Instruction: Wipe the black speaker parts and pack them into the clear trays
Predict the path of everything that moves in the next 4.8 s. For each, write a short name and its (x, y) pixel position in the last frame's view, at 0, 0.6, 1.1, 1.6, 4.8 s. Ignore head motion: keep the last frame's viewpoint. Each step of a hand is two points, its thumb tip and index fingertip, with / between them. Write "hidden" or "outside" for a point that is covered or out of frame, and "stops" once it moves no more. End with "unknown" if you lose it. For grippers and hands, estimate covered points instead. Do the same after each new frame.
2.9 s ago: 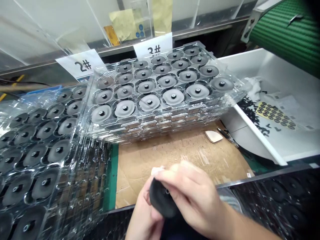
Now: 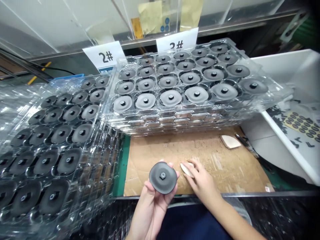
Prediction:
black speaker part: (163, 177) (172, 181) (168, 183) (186, 219) (167, 207)
white wedge sponge: (186, 170) (173, 167) (184, 195) (177, 192) (163, 172)
left hand: (148, 177)/(159, 163) (164, 177)/(165, 159) (162, 192)/(164, 165) (176, 198)/(191, 196) (146, 215)/(166, 181)
right hand: (186, 173)/(182, 162) (187, 172)/(177, 158) (192, 198)/(177, 194) (183, 204)/(168, 202) (173, 172)/(159, 170)

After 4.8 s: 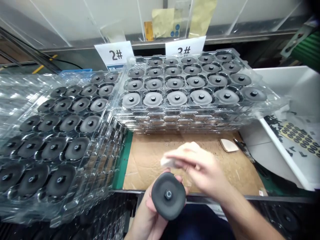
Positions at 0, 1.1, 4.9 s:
black speaker part: (169, 196) (184, 234) hidden
white wedge sponge: (169, 162) (177, 166) (177, 166)
left hand: (150, 200)/(168, 174) outside unknown
right hand: (177, 164)/(164, 163) outside unknown

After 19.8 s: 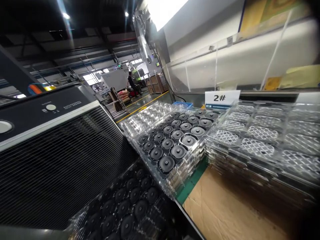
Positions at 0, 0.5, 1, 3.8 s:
white wedge sponge: hidden hidden (253, 229) outside

